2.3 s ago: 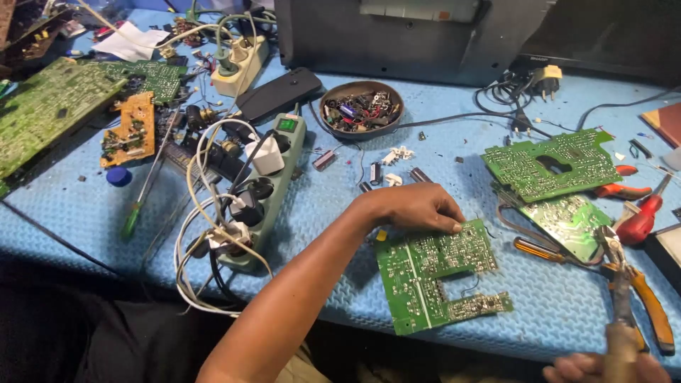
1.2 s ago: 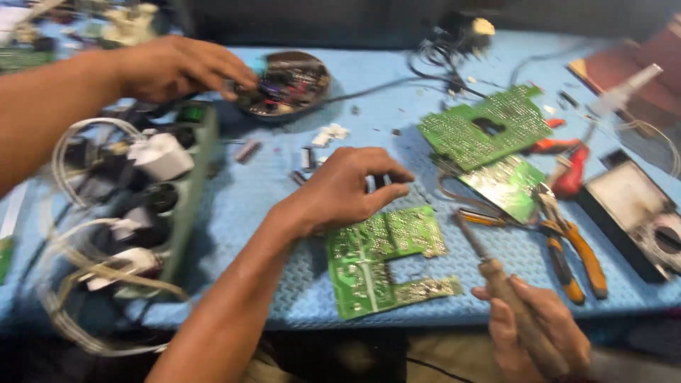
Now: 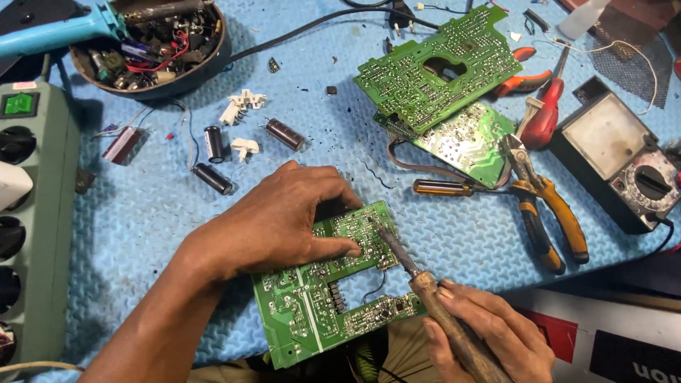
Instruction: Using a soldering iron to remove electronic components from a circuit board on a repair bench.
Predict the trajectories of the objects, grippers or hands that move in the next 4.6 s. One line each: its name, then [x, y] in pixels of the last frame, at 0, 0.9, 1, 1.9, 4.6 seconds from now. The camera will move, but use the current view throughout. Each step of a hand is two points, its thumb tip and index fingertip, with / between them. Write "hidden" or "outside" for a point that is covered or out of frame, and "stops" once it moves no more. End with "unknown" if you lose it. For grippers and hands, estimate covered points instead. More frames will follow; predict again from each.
wooden-handled soldering iron: [431, 296] [424, 298] [424, 298] [446, 299] [466, 264]
right hand: [425, 317]/[442, 299] [421, 325]/[428, 299] [420, 326]/[427, 301] [444, 329]/[459, 303] [456, 282]/[476, 262]

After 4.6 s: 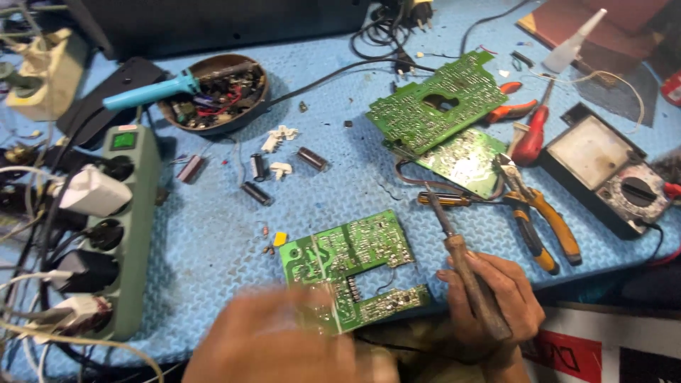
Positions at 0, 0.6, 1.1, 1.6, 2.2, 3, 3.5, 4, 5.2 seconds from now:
wooden-handled soldering iron: [462, 261] [468, 250] [465, 242] [463, 235] [449, 294] [426, 287] [425, 290] [433, 291] [418, 296]
right hand: [454, 276]/[470, 259] [464, 274]/[480, 246] unknown

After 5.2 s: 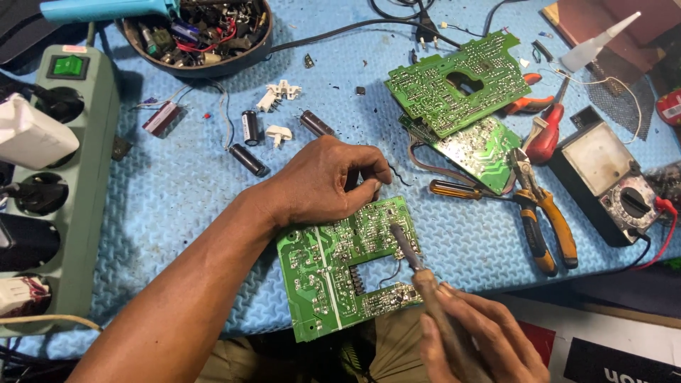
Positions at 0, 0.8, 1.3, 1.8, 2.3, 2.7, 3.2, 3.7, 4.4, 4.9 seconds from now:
wooden-handled soldering iron: [431, 294] [438, 288] [446, 292] [457, 298] [447, 306] [435, 302] [479, 286] [452, 282] [452, 300] [458, 293]
left hand: [372, 183]/[389, 184] [386, 180]/[384, 182] [385, 181]/[385, 183] [386, 180]/[386, 182] [387, 180]/[389, 181] [387, 180]/[389, 180] stops
right hand: [426, 316]/[440, 297] [433, 303]/[446, 290] [443, 309]/[458, 294] [453, 318]/[469, 300] [441, 329]/[458, 306] [429, 323]/[446, 305] [442, 312]/[472, 296] [420, 307]/[443, 294] [417, 316]/[433, 315] [419, 304]/[442, 307]

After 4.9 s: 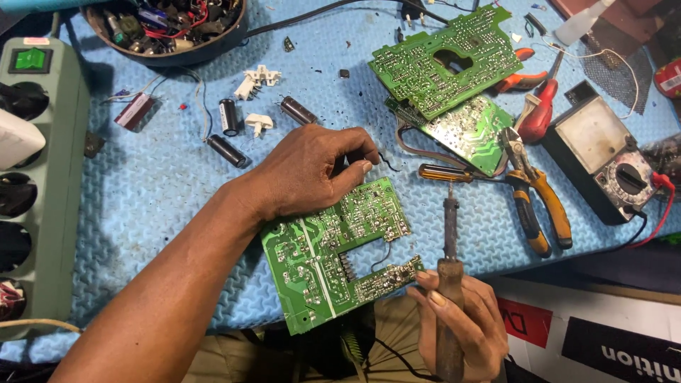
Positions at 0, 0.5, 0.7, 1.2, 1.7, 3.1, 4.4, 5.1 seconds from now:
wooden-handled soldering iron: [450, 279] [462, 275] [447, 272] [468, 251] [466, 255] stops
small yellow capacitor: hidden hidden hidden hidden hidden [277, 230] [261, 219] [246, 209]
left hand: [369, 167]/[377, 165] [365, 156]/[375, 154] [365, 155]/[376, 155] [369, 152]/[379, 154] [370, 152]/[377, 153] [237, 104]/[246, 83] [238, 231]/[253, 214] [231, 209]/[238, 196]
right hand: [412, 292]/[433, 294] [456, 318]/[476, 278] [449, 296]/[457, 269] [480, 266]/[472, 244] stops

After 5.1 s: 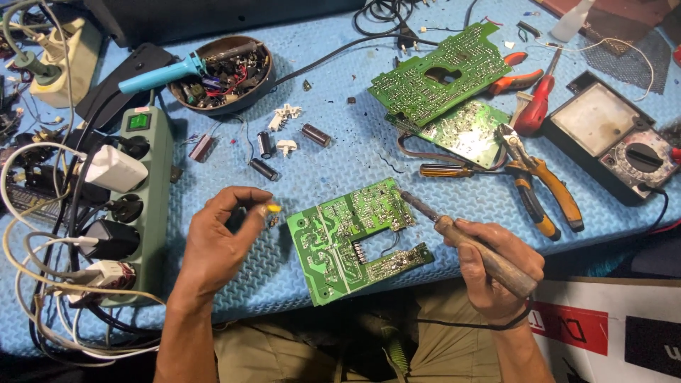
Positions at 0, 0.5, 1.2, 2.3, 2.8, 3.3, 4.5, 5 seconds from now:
small yellow capacitor: [273, 209] [260, 204] [241, 198] [239, 187] stops
cluster of tiny resistors: [275, 221] [275, 221] [275, 221] [235, 209] stops
left hand: [263, 209]/[268, 200] [269, 218]/[269, 200] [228, 212]/[237, 200] [235, 209]/[238, 198] [219, 213]/[229, 204] [173, 202]/[159, 190] [194, 276]/[188, 256] [1, 343]/[61, 267]

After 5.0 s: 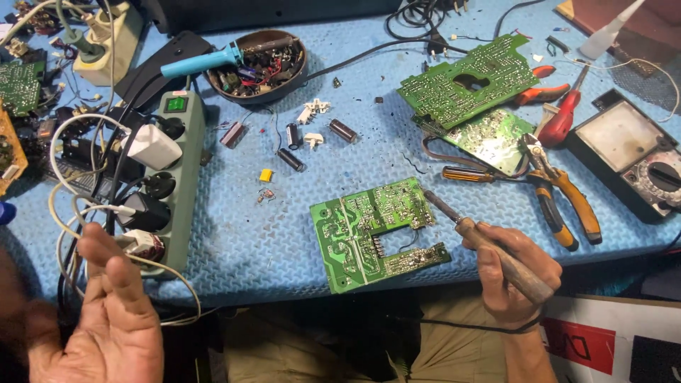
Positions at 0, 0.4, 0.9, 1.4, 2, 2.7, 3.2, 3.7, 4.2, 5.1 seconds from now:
wooden-handled soldering iron: [478, 237] [477, 240] [477, 240] [476, 238] [479, 263] [418, 351] [414, 355] [422, 353] [417, 358] [501, 230]
red spool of solder wire: hidden hidden [29, 297] [48, 307] [313, 303] [378, 374] [376, 372] hidden hidden [380, 162]
left hand: [37, 301]/[96, 234] [12, 297]/[77, 241] [22, 287]/[80, 246] [44, 322]/[57, 261] [301, 300]/[310, 286] [387, 374]/[394, 368] [378, 368]/[399, 379] unknown
right hand: [484, 249]/[482, 230] [483, 250]/[481, 231] [483, 250]/[480, 232] [481, 250]/[480, 231] [482, 296]/[481, 272] outside [420, 381]/[414, 382] [409, 370]/[422, 374] [436, 375]/[423, 378] [490, 265]/[505, 224]

